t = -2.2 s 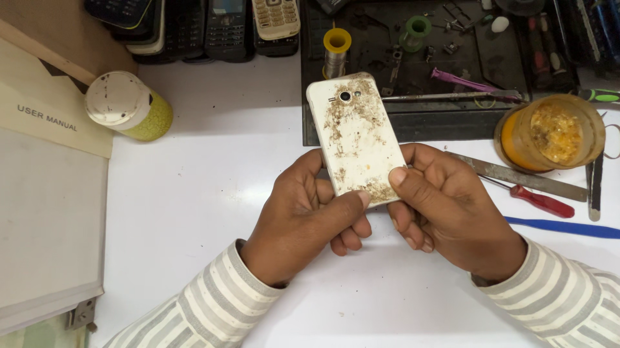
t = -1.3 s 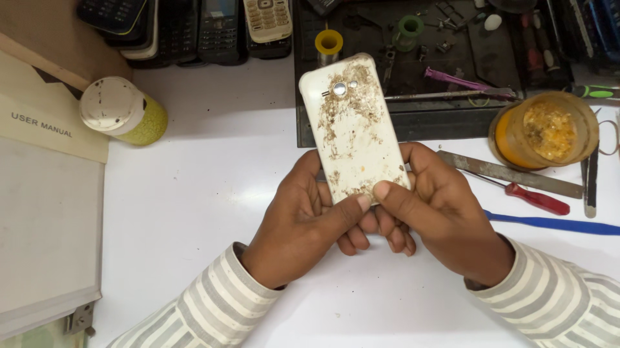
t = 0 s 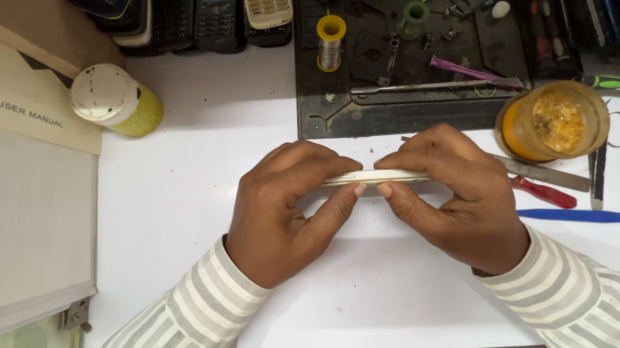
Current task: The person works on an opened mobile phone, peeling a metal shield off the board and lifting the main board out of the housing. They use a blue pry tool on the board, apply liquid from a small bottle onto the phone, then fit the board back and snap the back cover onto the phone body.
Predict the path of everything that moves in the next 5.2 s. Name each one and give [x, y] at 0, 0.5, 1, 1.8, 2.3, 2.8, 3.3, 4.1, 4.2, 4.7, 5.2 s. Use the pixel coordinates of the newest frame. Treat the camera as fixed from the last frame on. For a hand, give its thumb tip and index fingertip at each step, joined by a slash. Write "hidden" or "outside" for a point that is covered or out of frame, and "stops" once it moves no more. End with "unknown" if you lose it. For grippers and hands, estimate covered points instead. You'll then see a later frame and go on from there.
white smartphone body: [366, 177] [368, 181] [368, 171] [366, 177] [363, 172] [364, 167] [356, 149] [344, 151] [343, 155] [327, 167] [339, 151]
dirty white phone back cover: [368, 184] [370, 186] [369, 181] [371, 186] [371, 182] [372, 181] [354, 157] [341, 157] [338, 162] [317, 185] [335, 158]
left hand: [355, 192]/[356, 170] [358, 194]/[356, 176] [359, 182]/[355, 161] [362, 187]/[360, 169] [365, 182]/[359, 162] [363, 182]/[355, 147] [321, 142]/[274, 100] [358, 186]/[279, 83] [356, 190]/[279, 83] [330, 195]/[280, 89] [304, 152]/[295, 81]
right hand: [383, 194]/[382, 166] [380, 197]/[383, 171] [387, 184]/[380, 160] [380, 186]/[380, 164] [382, 181]/[381, 162] [381, 175]/[386, 159] [410, 181]/[425, 160] [411, 179]/[359, 148] [405, 186]/[358, 147] [372, 209]/[351, 160] [389, 188]/[362, 152]

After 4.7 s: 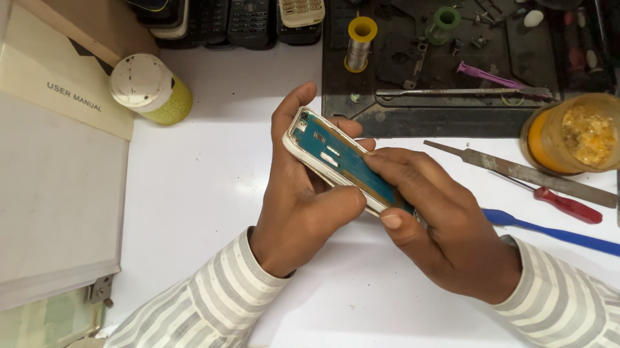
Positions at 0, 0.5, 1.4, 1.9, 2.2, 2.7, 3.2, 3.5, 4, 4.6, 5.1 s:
white smartphone body: [349, 166] [361, 151] [397, 208] [316, 138] [308, 148] [298, 112] [317, 92] [332, 128] [335, 137] [357, 154] [355, 154]
dirty white phone back cover: [337, 184] [357, 158] [336, 145] [323, 138] [310, 148] [298, 112] [315, 92] [330, 128] [335, 137] [357, 154] [355, 154]
thin metal pry tool: [463, 93] [463, 93] [463, 93] [459, 97] [465, 100] [491, 86] [458, 155] [445, 164] [438, 179] [435, 194] [439, 189]
left hand: [350, 194]/[306, 88] [328, 150]/[323, 80] [385, 224]/[385, 181] [297, 114]/[360, 127] [291, 118]/[335, 95] [246, 91]/[288, 86] [311, 137]/[308, 89] [339, 161]/[339, 109] [369, 184]/[314, 96] [372, 185]/[332, 103] [373, 181]/[332, 102]
right hand: [391, 210]/[372, 161] [410, 190]/[383, 154] [487, 186]/[427, 158] [441, 110]/[430, 94] [447, 103]/[438, 100] [475, 86]/[468, 74] [422, 140]/[421, 128] [403, 158]/[400, 140] [400, 174]/[398, 163] [391, 184]/[384, 190] [395, 177]/[388, 173]

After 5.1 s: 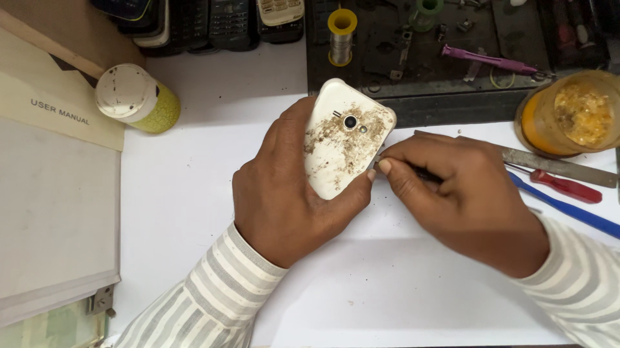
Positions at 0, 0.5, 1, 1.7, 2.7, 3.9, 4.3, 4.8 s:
white smartphone body: [342, 147] [339, 146] [340, 146] [348, 152] [329, 143] [355, 151] [359, 159] [341, 144]
dirty white phone back cover: [342, 147] [339, 146] [340, 146] [348, 152] [319, 143] [366, 145] [369, 153] [417, 111]
thin metal pry tool: [431, 177] [440, 170] [440, 171] [457, 147] [434, 154] hidden hidden hidden
left hand: [363, 174]/[314, 96] [360, 173]/[315, 94] [359, 175]/[315, 94] [358, 185]/[325, 100] [345, 144]/[312, 116] [377, 180]/[338, 93] [379, 187]/[356, 102] [354, 180]/[331, 85]
right hand: [386, 168]/[379, 165] [397, 160]/[387, 165] [398, 158]/[394, 156] [411, 138]/[404, 137] [374, 186]/[363, 158] [384, 203]/[376, 131] [387, 209]/[376, 125] [430, 148]/[404, 104]

